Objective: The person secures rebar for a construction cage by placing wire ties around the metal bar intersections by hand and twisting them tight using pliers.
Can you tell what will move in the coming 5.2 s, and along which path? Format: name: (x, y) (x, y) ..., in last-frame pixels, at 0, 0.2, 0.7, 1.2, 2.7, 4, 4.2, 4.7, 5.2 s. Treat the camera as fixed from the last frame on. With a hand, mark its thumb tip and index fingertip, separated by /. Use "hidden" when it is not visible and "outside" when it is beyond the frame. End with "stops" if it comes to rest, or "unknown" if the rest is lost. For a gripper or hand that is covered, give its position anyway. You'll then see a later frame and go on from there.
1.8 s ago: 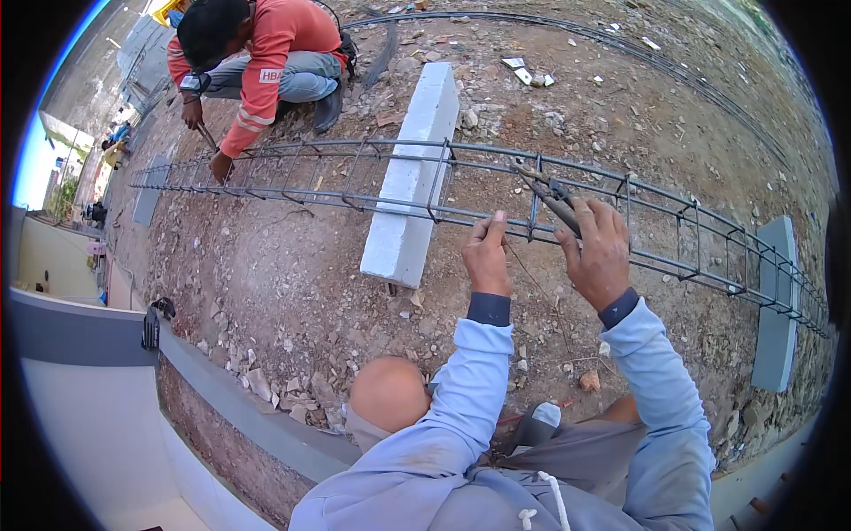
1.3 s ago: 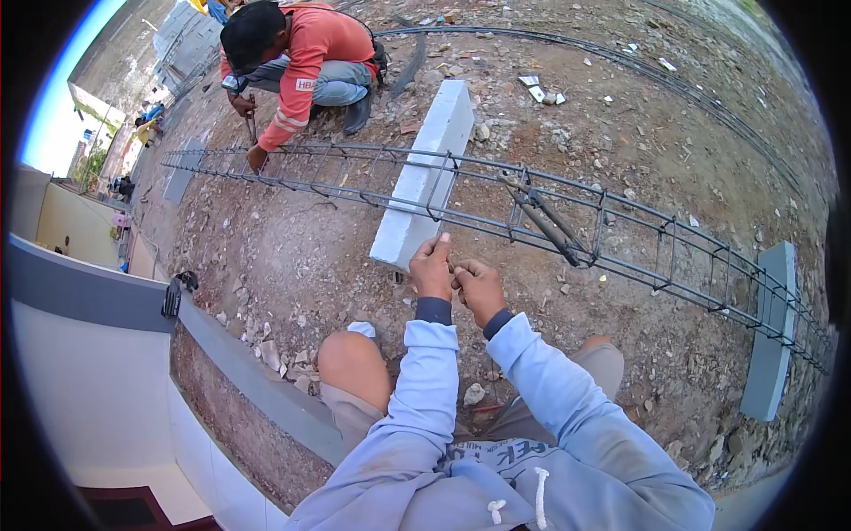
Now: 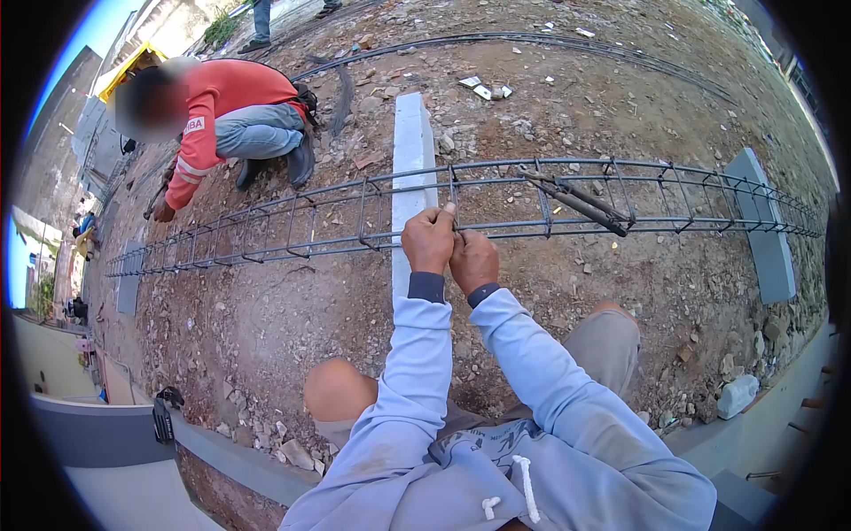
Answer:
left hand: (450, 206)/(446, 220) (444, 229)/(443, 230) (440, 237)/(452, 236) (444, 233)/(453, 239) (453, 234)/(457, 238) (447, 220)/(449, 227) (445, 221)/(448, 231) (451, 214)/(453, 224) (455, 223)/(456, 225)
right hand: (455, 235)/(459, 240) (451, 236)/(461, 242) (454, 234)/(457, 248) (456, 225)/(462, 240) (451, 224)/(466, 228) (458, 225)/(475, 230) (458, 226)/(473, 233) (461, 224)/(474, 231) (470, 238)/(477, 246)

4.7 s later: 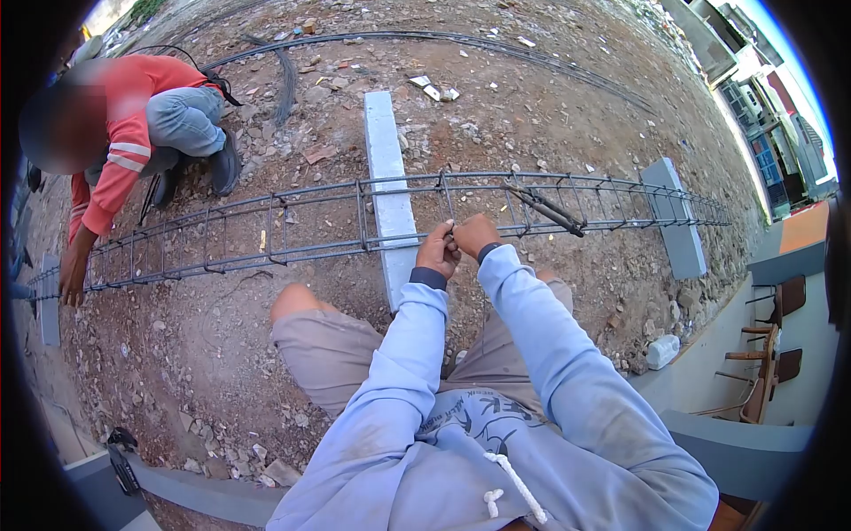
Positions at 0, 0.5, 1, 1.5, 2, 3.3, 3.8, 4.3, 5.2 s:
metal pliers: (547, 210) (547, 210) (547, 210) (547, 210) (547, 210) (491, 225) (484, 223) (473, 220) (507, 274)
left hand: (446, 219)/(449, 228) (451, 228)/(450, 229) (447, 231)/(450, 231) (452, 226)/(454, 228) (453, 225)/(453, 227) (457, 237)/(457, 235) (457, 239)/(458, 234) (455, 239)/(458, 234) (495, 265)/(494, 236)
right hand: (456, 228)/(462, 234) (472, 242)/(474, 248) (456, 234)/(455, 228) (466, 219)/(475, 215) (458, 252)/(453, 254) (521, 233)/(508, 210) (512, 230)/(508, 205) (503, 222)/(510, 213) (498, 279)/(506, 288)

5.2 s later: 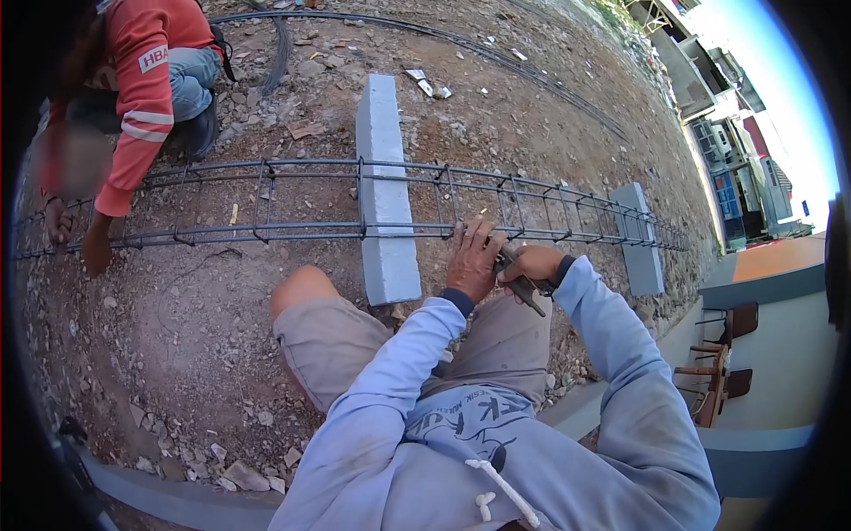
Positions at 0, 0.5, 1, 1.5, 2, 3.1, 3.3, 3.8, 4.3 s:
metal pliers: (512, 273) (517, 247) (519, 257) (515, 268) (509, 290) (497, 296) (495, 297) (488, 289) (487, 294)
left hand: (496, 263)/(502, 235) (501, 244)/(503, 234) (505, 259)/(511, 228) (509, 263)/(513, 252) (494, 277)/(507, 262) (484, 290)/(511, 270) (484, 287)/(504, 277) (482, 283)/(506, 265) (487, 258)/(493, 266)
right hand: (502, 277)/(508, 287) (533, 259)/(544, 227) (523, 267)/(532, 283) (526, 287)/(541, 264) (507, 294)/(500, 309) (505, 305)/(492, 320) (509, 303)/(495, 321) (481, 311)/(491, 315) (490, 315)/(480, 327)

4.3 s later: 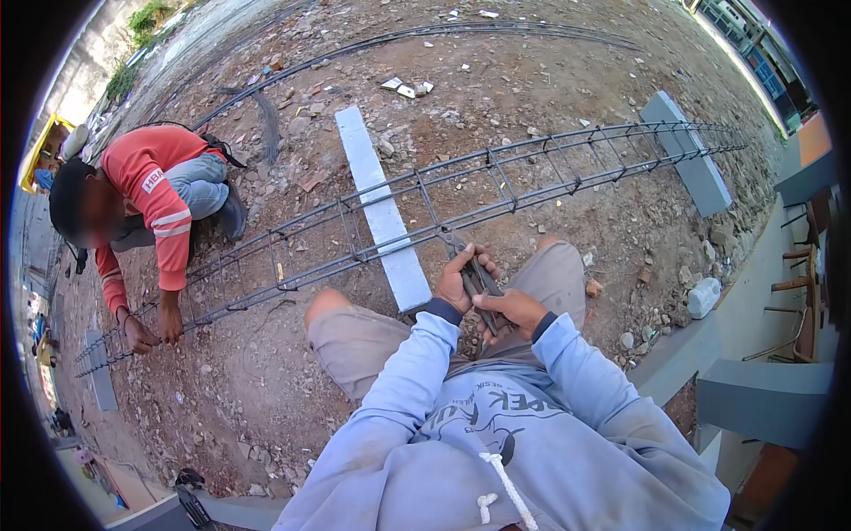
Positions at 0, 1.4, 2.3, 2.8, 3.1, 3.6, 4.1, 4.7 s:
thin tie wire: (443, 232) (443, 232) (443, 232) (443, 232) (442, 244) (436, 255) (419, 256) (435, 263)
left hand: (469, 246)/(480, 251) (458, 241)/(460, 254) (461, 240)/(472, 252) (459, 244)/(452, 258) (456, 250)/(446, 251) (442, 256)/(439, 255) (426, 255)/(425, 252) (443, 261)/(443, 263)
right hand: (478, 304)/(479, 316) (465, 311)/(460, 318) (471, 293)/(458, 322) (458, 308)/(453, 319) (465, 304)/(458, 307) (474, 307)/(474, 289) (477, 304)/(478, 287) (477, 309)/(481, 273)

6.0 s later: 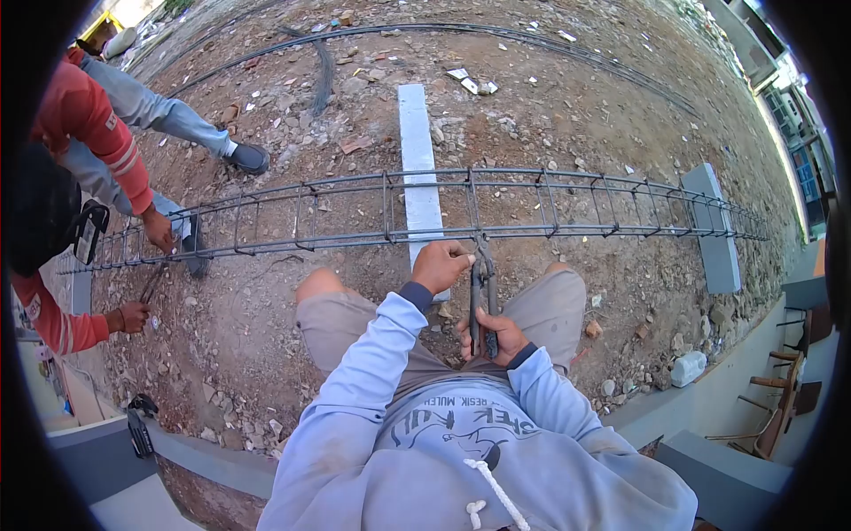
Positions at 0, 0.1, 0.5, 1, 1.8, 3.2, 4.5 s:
metal pliers: (483, 292) (484, 288) (490, 290) (519, 248) (504, 193) stops
thin tie wire: (467, 256) (469, 259) (488, 249) (451, 240) (410, 274) (387, 238) (389, 237)
left hand: (469, 260)/(462, 263) (472, 258)/(464, 261) (492, 254)/(485, 260) (455, 247)/(445, 248) (409, 261)/(409, 265) (384, 229)/(381, 240) (384, 232)/(387, 231)
right hand: (479, 310)/(464, 327) (474, 315)/(467, 324) (488, 315)/(485, 316) (503, 274)/(513, 263) (419, 286)/(412, 280) (394, 254)/(397, 249) (386, 233)/(401, 242)

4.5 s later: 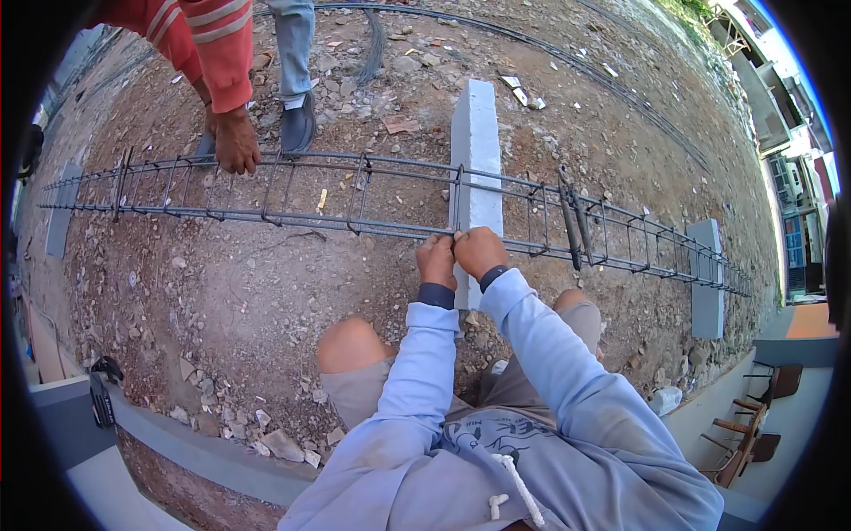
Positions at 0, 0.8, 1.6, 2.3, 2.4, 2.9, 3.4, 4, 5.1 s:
metal pliers: (573, 219) (573, 219) (573, 219) (573, 219) (573, 219) (573, 219) (573, 219) (568, 206) (515, 229)
thin tie wire: (453, 236) (456, 236) (452, 233) (463, 245) (467, 245) (438, 231) (463, 239) (467, 253) (457, 240)
right hand: (457, 233)/(466, 245) (458, 237)/(464, 247) (452, 237)/(460, 229) (478, 269)/(480, 268) (481, 259)/(485, 259) (432, 219)/(438, 218) (478, 249)/(484, 246) (535, 217)/(547, 218) (551, 250)/(530, 220)

